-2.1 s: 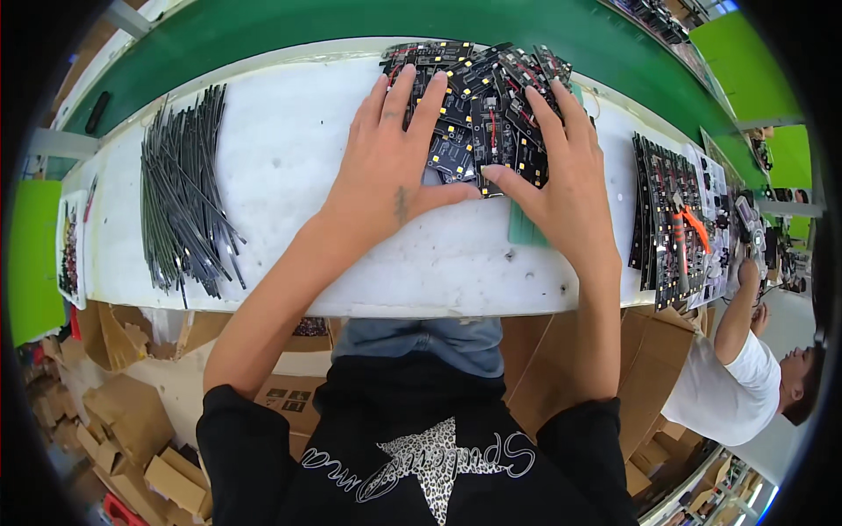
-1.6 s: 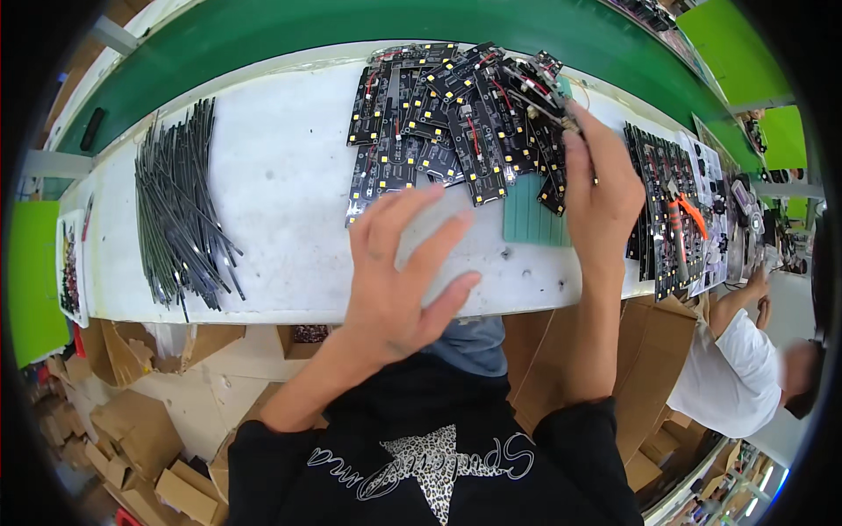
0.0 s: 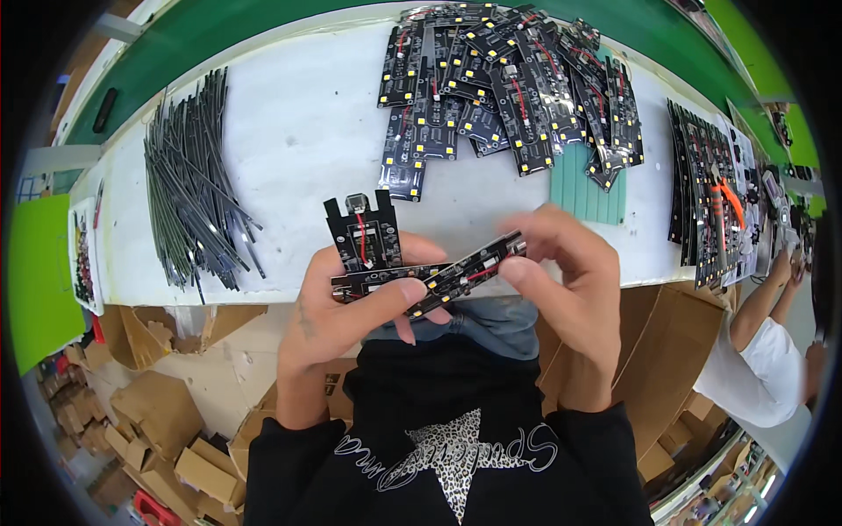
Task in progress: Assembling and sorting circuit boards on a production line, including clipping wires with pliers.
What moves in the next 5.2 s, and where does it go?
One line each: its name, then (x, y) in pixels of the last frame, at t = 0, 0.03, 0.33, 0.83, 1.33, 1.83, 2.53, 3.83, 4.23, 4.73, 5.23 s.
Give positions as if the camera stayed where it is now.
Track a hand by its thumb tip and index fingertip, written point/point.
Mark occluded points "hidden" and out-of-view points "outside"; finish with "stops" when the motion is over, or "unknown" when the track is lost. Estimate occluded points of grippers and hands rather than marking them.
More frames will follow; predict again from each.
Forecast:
bunch of three black circuit boards: (401, 266) (401, 266) (395, 247) (402, 250) (396, 247) (406, 220) (436, 241) (419, 236) (428, 247) (454, 249) (453, 260)
small connector with red wire: (487, 270) (484, 274) (480, 276) (484, 305) (502, 233) (490, 265) stops
small connector with red wire: (360, 226) (358, 223) (336, 190) (349, 186) (346, 184) (362, 178) (361, 167) hidden hidden hidden (441, 211)
left hand: (415, 281)/(433, 252) (414, 280)/(431, 251) (408, 271)/(400, 226) (408, 277)/(404, 228) (406, 277)/(402, 230) (393, 238)/(421, 221) (424, 254)/(433, 189) (457, 267)/(455, 240) (416, 233)/(461, 224) (460, 262)/(471, 252) (469, 289)/(463, 250)
right hand: (511, 257)/(528, 218) (507, 266)/(515, 238) (499, 284)/(507, 278) (506, 309)/(510, 300) (530, 255)/(529, 229) (577, 248)/(585, 232) (546, 257)/(546, 247) (654, 270)/(642, 233) (548, 298)/(554, 271) (550, 292)/(553, 272) (514, 308)/(526, 280)

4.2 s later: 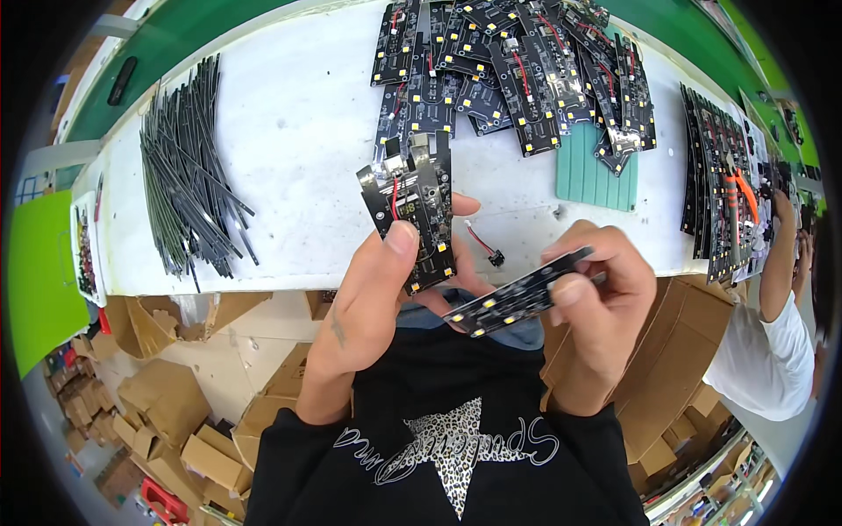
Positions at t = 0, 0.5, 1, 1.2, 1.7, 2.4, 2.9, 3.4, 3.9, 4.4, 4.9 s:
bunch of three black circuit boards: (424, 230) (452, 232) (449, 243) (454, 230) (452, 221) (448, 270) (444, 261) (463, 291) (464, 298) (459, 291) (442, 297)
small connector with red wire: hidden hidden (493, 259) (489, 226) (495, 188) (491, 285) (554, 208) (537, 234) (521, 228) (528, 228) hidden
small connector with red wire: hidden hidden (438, 192) (430, 192) (392, 172) (437, 223) (428, 192) (483, 252) (480, 272) (474, 257) (515, 195)
left hand: (409, 215)/(461, 206) (458, 246)/(471, 236) (467, 275)/(462, 234) (460, 254)/(462, 232) (485, 271)/(465, 190) (460, 313)/(473, 275) (462, 299)/(467, 267) (468, 327)/(484, 279) (465, 337)/(470, 311) (467, 324)/(473, 293) (443, 335)/(448, 309)
right hand: (552, 287)/(559, 257) (553, 280)/(557, 258) (512, 296)/(527, 266) (564, 225)/(566, 222) (531, 237)/(521, 231) (524, 290)/(530, 275) (579, 217)/(559, 212) (506, 255)/(504, 239) (495, 253)/(498, 253) (489, 238)/(496, 231) (528, 186)/(525, 179)

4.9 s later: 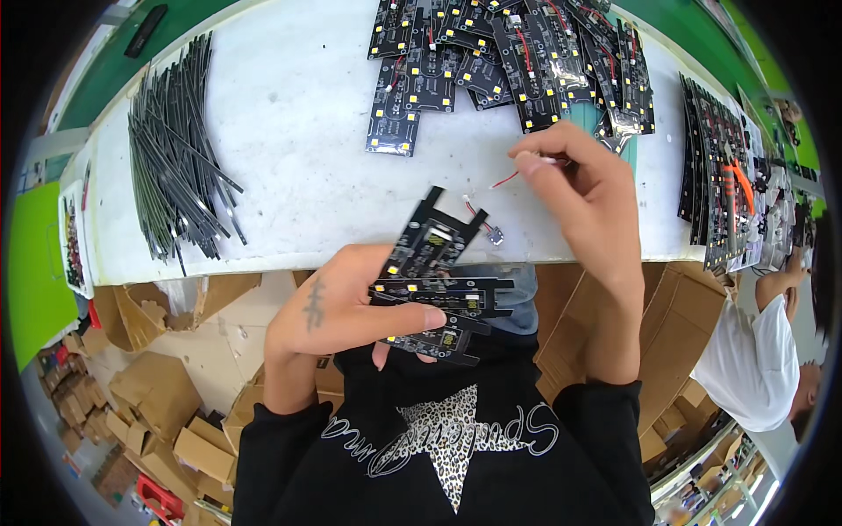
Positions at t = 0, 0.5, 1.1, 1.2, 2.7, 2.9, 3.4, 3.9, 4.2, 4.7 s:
bunch of three black circuit boards: (437, 279) (381, 259) (369, 239) (378, 240) (409, 255) (407, 255) (407, 259) (429, 308) (437, 344) (650, 342)
orange-handled pliers: (738, 185) (738, 185) (739, 189) (744, 192) (544, 281) (539, 282) (540, 284) (590, 348) (636, 337) (735, 384)
small connector with red wire: (513, 175) (508, 164) (502, 152) stops
left hand: (438, 320)/(443, 292) (384, 285)/(393, 256) (378, 268)/(390, 241) (384, 272)/(398, 243) (406, 291)/(416, 256) (407, 293)/(417, 258) (406, 297)/(416, 262) (413, 345)/(427, 316) (433, 369)/(447, 352) (652, 366)/(652, 358)
right hand: (528, 165)/(525, 158) (506, 221)/(512, 187) (728, 211)/(746, 176) (735, 212)/(746, 177) (571, 302)/(552, 255) (568, 303)/(547, 259) (569, 305)/(545, 262) (575, 377)/(560, 333) (629, 350)/(636, 322) (730, 390)/(747, 370)

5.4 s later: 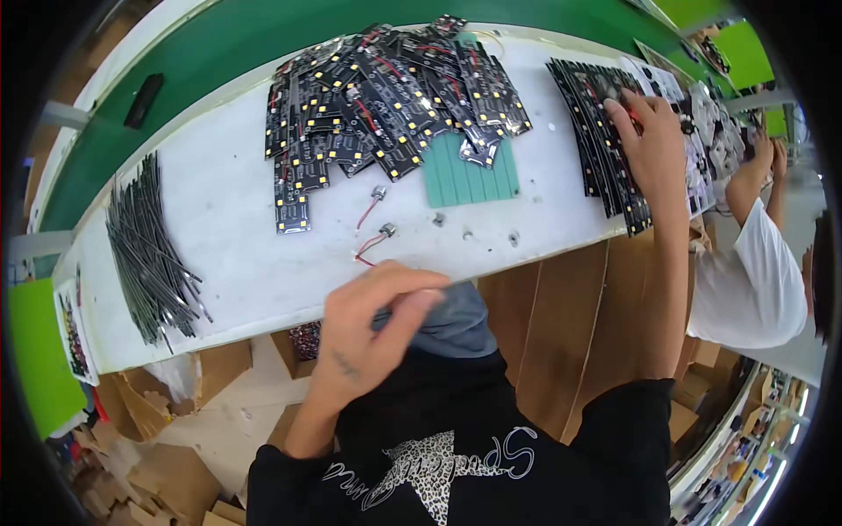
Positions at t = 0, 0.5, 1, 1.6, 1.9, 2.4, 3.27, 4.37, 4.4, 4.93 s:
bunch of four black circuit boards: (489, 95) (489, 95) (485, 63) (483, 58) (539, 54) (452, 131) (514, 229) (420, 254) (414, 257) (383, 275)
small connector with red wire: (367, 260) (367, 260) (378, 266) (390, 272) (384, 265) (373, 251) stops
left hand: (426, 298)/(439, 282) (439, 302)/(451, 284) (463, 296)/(467, 279) (385, 300)/(398, 282) (369, 281)/(386, 263) (466, 293)/(444, 201) (356, 288)/(392, 262) (356, 276)/(364, 237) (357, 277)/(363, 237) (382, 290)/(406, 266)
right hand: (615, 105)/(632, 91) (468, 106)/(525, 52) (475, 89)/(493, 78) (481, 72)/(493, 58) (535, 38)/(551, 33) (449, 163)/(469, 120) (520, 232)/(525, 190) (512, 252)/(516, 233) (500, 259)/(505, 240) (422, 319)/(419, 286)

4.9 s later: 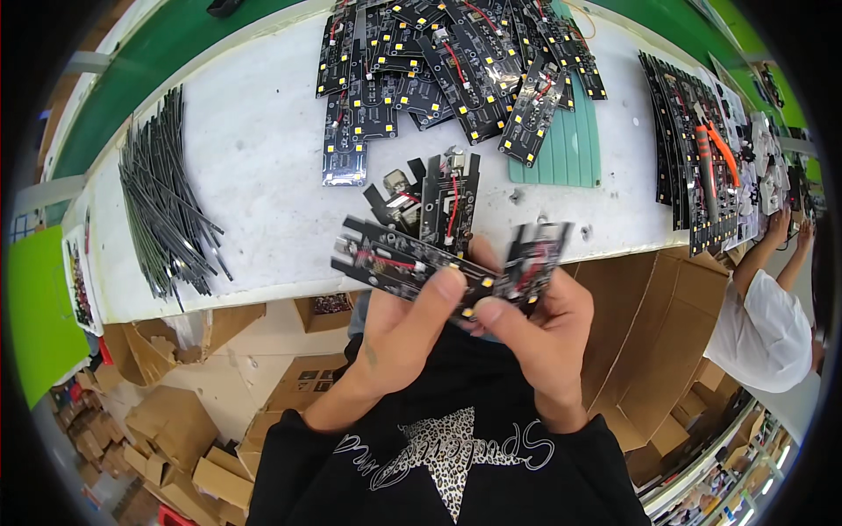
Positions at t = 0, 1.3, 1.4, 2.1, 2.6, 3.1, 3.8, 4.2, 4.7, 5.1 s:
bunch of four black circuit boards: (445, 250) (423, 272) (419, 274) (391, 283) (393, 284) (412, 286) (416, 273) (426, 296) (434, 303) (437, 290)
bunch of red-wired connectors: hidden (525, 286) (520, 287) (475, 323) (537, 221) (495, 267) (516, 241) (488, 218) (490, 246) (514, 223)
left hand: (447, 270)/(473, 244) (460, 315)/(447, 262) (454, 317)/(437, 256) (412, 329)/(396, 262) (410, 338)/(400, 258) (423, 340)/(424, 266) (435, 328)/(434, 270) (431, 346)/(435, 299) (419, 344)/(432, 293) (423, 340)/(440, 276)
right hand: (482, 306)/(482, 268) (526, 300)/(547, 251) (528, 303)/(546, 260) (506, 317)/(514, 304) (563, 226)/(535, 214) (475, 295)/(477, 279) (492, 252)/(498, 246) (500, 201)/(482, 198) (469, 275)/(482, 266) (479, 239)/(480, 236)

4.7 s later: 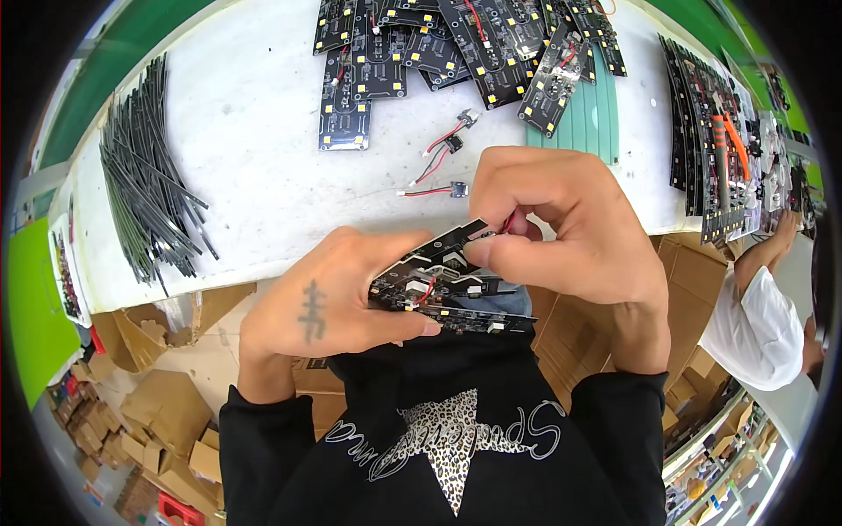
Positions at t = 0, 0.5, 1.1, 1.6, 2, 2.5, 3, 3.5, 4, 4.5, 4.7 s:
bunch of four black circuit boards: (441, 281) (445, 267) (451, 265) (447, 270) (445, 250) (451, 249) (425, 303) (425, 298) (415, 271) (450, 266) (453, 268)
bunch of red-wired connectors: (510, 221) (538, 197) (559, 172) (548, 232) (564, 251) (588, 204) (525, 134) (439, 148) stops
left hand: (425, 325)/(439, 270) (430, 322)/(447, 252) (441, 315)/(463, 233) (431, 299)/(454, 235) (439, 294)/(464, 214) (442, 305)/(460, 214) (414, 354)/(433, 284) (417, 351)/(431, 289) (421, 326)/(421, 269) (448, 325)/(456, 251) (446, 329)/(453, 252)
right hand: (485, 252)/(499, 243) (498, 213)/(498, 210) (506, 218)/(499, 193) (484, 264)/(490, 246) (489, 238)/(495, 217) (518, 227)/(525, 203) (513, 147)/(507, 133) (540, 173)/(503, 131) (706, 140)/(732, 113) (720, 152)/(734, 129) (721, 151)/(734, 125)

